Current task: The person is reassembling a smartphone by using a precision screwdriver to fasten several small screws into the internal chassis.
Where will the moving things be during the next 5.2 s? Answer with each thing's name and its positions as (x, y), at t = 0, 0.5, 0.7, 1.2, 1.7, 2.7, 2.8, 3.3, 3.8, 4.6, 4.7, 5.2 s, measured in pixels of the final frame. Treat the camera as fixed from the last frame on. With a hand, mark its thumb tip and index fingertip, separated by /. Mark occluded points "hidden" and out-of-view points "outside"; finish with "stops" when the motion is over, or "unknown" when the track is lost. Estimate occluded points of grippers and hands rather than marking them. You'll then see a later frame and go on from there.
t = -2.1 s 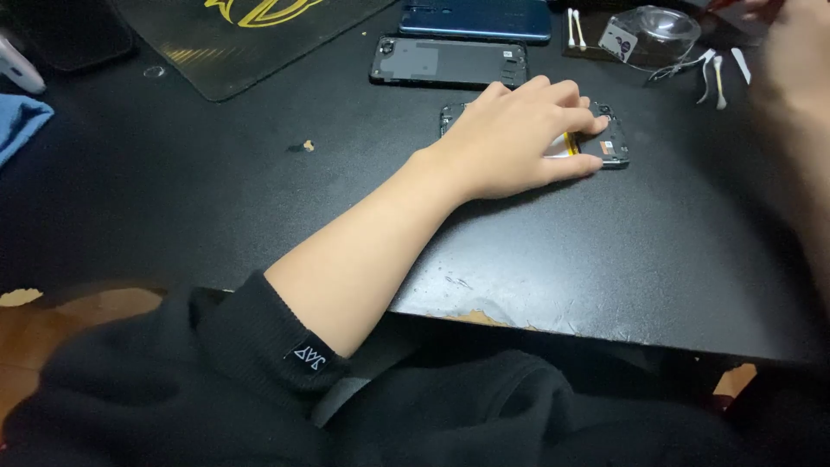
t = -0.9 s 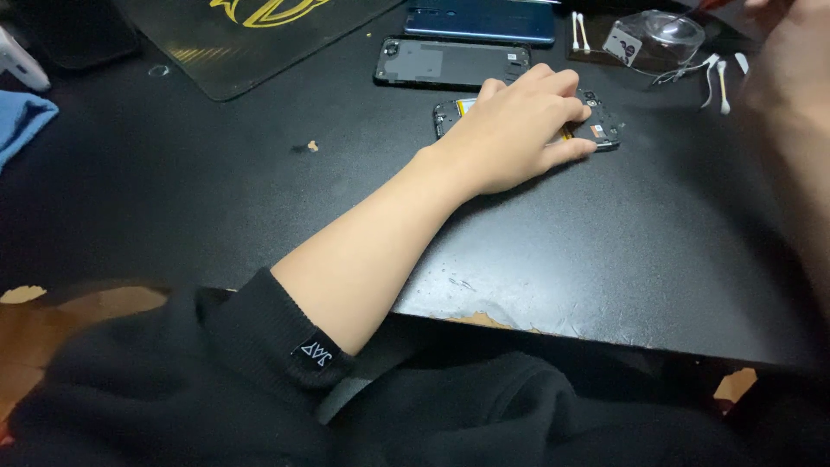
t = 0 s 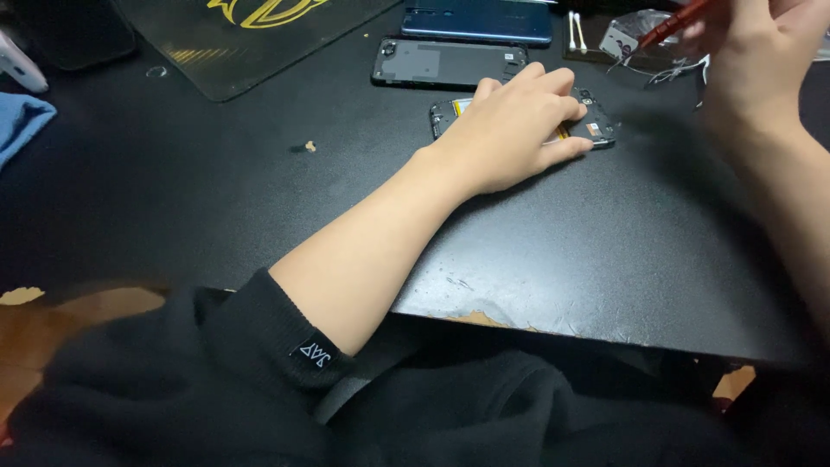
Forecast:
red precision screwdriver: (682, 18) (685, 15) (684, 16) (683, 16) outside (696, 18) (696, 20) (701, 17) (713, 26) (701, 31) (699, 31) (694, 34)
right hand: outside/(705, 6) outside/(695, 8) outside/(689, 8) outside/(687, 6) outside outside outside outside outside/(727, 2) outside/(717, 7) outside/(717, 6) outside/(709, 8)

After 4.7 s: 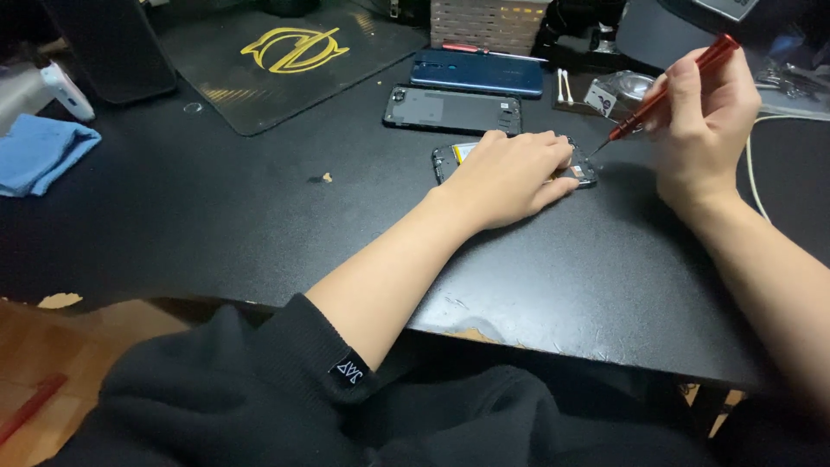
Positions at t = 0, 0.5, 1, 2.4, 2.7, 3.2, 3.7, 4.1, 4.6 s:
red precision screwdriver: (664, 95) (660, 96) (656, 95) (615, 86) (628, 90) (606, 83) (616, 88) (597, 82) (580, 92)
opened smartphone with exposed battery: (514, 166) (514, 166) (514, 166) (511, 165) (511, 165) (511, 167) (508, 164) (499, 163) (477, 170)
left hand: (575, 182)/(555, 174) (576, 182)/(556, 173) (577, 182)/(557, 171) (574, 184)/(559, 172) (575, 185)/(555, 175) (577, 184)/(559, 170) (574, 185)/(551, 171) (564, 182)/(543, 170) (537, 186)/(516, 186)
right hand: (680, 56)/(677, 76) (677, 57)/(672, 76) (671, 58)/(666, 77) (603, 88)/(638, 29) (598, 86)/(665, 32) (596, 83)/(625, 26) (587, 86)/(647, 32) (599, 77)/(620, 27) (559, 93)/(609, 40)

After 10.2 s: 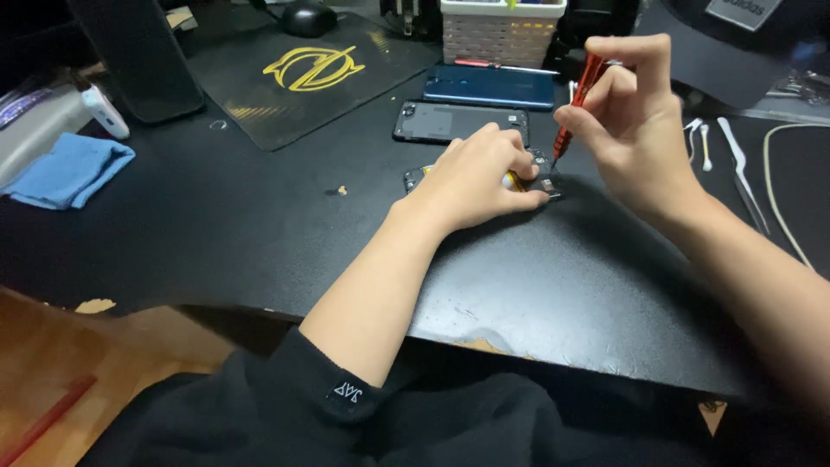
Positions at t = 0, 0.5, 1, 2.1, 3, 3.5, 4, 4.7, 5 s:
red precision screwdriver: (576, 105) (574, 108) (580, 104) (578, 105) (581, 101) (593, 100) (589, 104) stops
right hand: (559, 111)/(597, 50) (575, 105)/(592, 54) (566, 107)/(602, 49) (575, 107)/(598, 51) (570, 107)/(606, 45) (580, 108)/(621, 43) (576, 109)/(617, 45) (575, 110)/(615, 46) (580, 103)/(614, 44)

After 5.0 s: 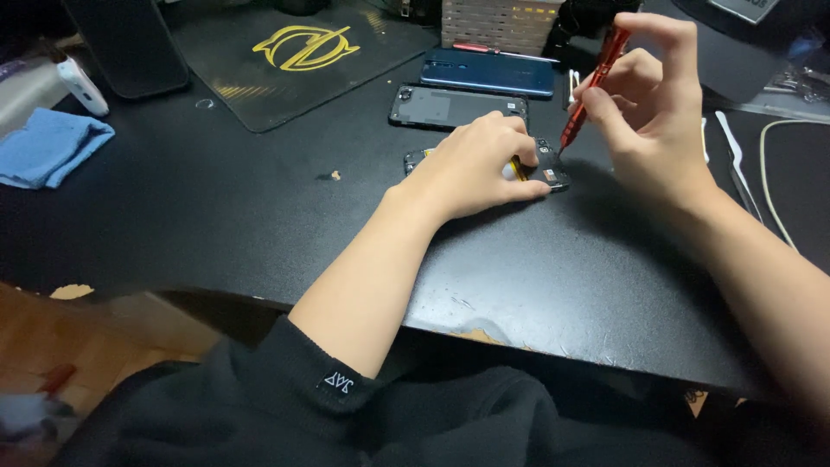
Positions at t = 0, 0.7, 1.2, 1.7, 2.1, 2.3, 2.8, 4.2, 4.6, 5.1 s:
red precision screwdriver: (590, 88) (753, 51) (731, 55) (728, 55) (730, 55) (726, 55) (711, 54) (711, 50) (709, 48) (700, 48)
opened smartphone with exposed battery: (486, 169) (503, 165) (504, 165) (504, 164) (497, 163) stops
left hand: (548, 191)/(526, 180) (545, 193)/(543, 179) (544, 191)/(551, 171) (547, 190)/(555, 167) (352, 65)/(366, 51) (48, 142)/(69, 123) outside outside outside outside
right hand: (584, 89)/(621, 28) (773, 38)/(784, 46) (746, 39)/(761, 49) (741, 42)/(758, 51) (741, 40)/(763, 48) (738, 40)/(761, 47) (713, 44)/(771, 14) (712, 42)/(731, 49) stops

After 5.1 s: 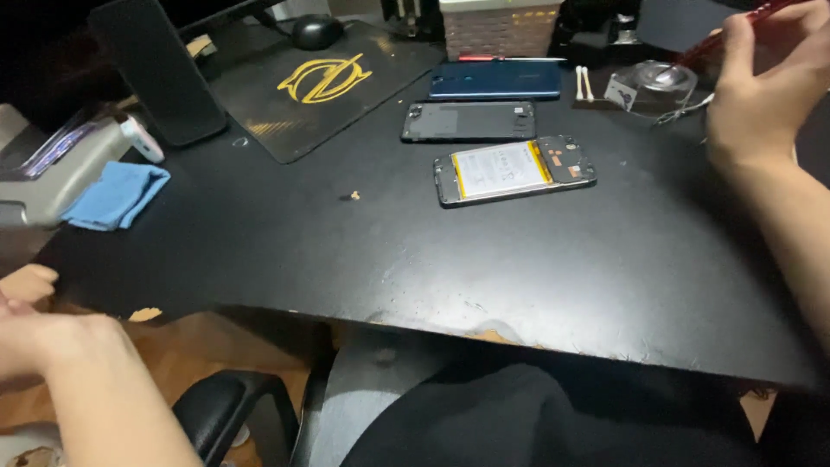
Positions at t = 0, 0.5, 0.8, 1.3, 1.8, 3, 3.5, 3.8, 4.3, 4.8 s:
red precision screwdriver: (729, 31) (737, 32) (751, 26) (753, 28) (659, 60) (613, 73) (613, 74) (614, 75) (608, 83) (598, 85)
left hand: outside (11, 289)/(22, 308) (110, 159)/(84, 151) (561, 185)/(542, 130) (561, 192)/(563, 171) stops
right hand: (742, 19)/(764, 25) (747, 18)/(775, 23) (764, 11)/(801, 12) (777, 2)/outside (666, 38)/outside (606, 70)/(668, 31) (607, 72)/(702, 4) (604, 74)/(662, 35) (599, 74)/(653, 37) (589, 82)/(634, 42)

